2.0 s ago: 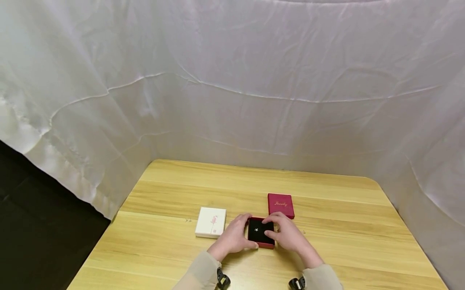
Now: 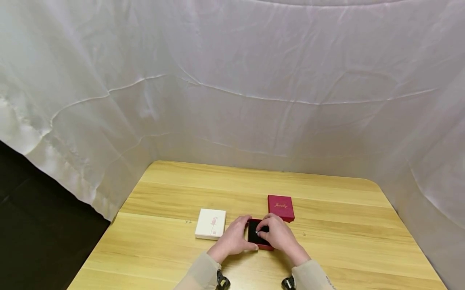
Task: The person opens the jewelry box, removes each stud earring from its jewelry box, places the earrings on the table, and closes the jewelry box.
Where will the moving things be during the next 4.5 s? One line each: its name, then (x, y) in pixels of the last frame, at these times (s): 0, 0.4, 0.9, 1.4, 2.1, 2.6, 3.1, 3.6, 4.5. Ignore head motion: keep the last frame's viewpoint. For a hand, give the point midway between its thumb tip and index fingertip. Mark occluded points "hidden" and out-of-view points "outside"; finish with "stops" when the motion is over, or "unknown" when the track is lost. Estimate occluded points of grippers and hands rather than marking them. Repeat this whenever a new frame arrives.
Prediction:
small silver stud earring: (256, 232) (257, 232) (257, 233) (259, 234) (276, 232) (299, 229) (310, 235) stops
right hand: (259, 233) (258, 233) (258, 234) (261, 235) (278, 232) (301, 229) (313, 233) (312, 235) (311, 230)

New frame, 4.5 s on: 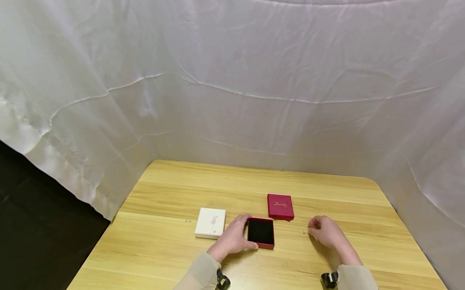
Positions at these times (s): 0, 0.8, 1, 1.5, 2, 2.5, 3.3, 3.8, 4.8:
red jewelry box lid with gold lettering: (280, 205) (280, 205) (280, 205) (280, 206) (280, 205) (277, 203) (268, 206) (265, 208) (263, 224)
right hand: (310, 228) (290, 208) (288, 206) (286, 206) (284, 207) (283, 205) (274, 208) (271, 210) (269, 225)

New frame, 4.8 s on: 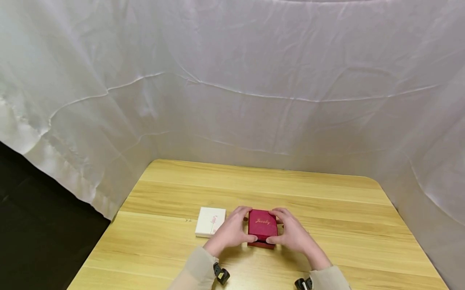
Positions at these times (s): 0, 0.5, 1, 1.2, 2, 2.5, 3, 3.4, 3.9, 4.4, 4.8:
left hand: (255, 222) (255, 225) (255, 227) (255, 227) (255, 229) (255, 230) (254, 231) (255, 231) (255, 231) (253, 227) (257, 226)

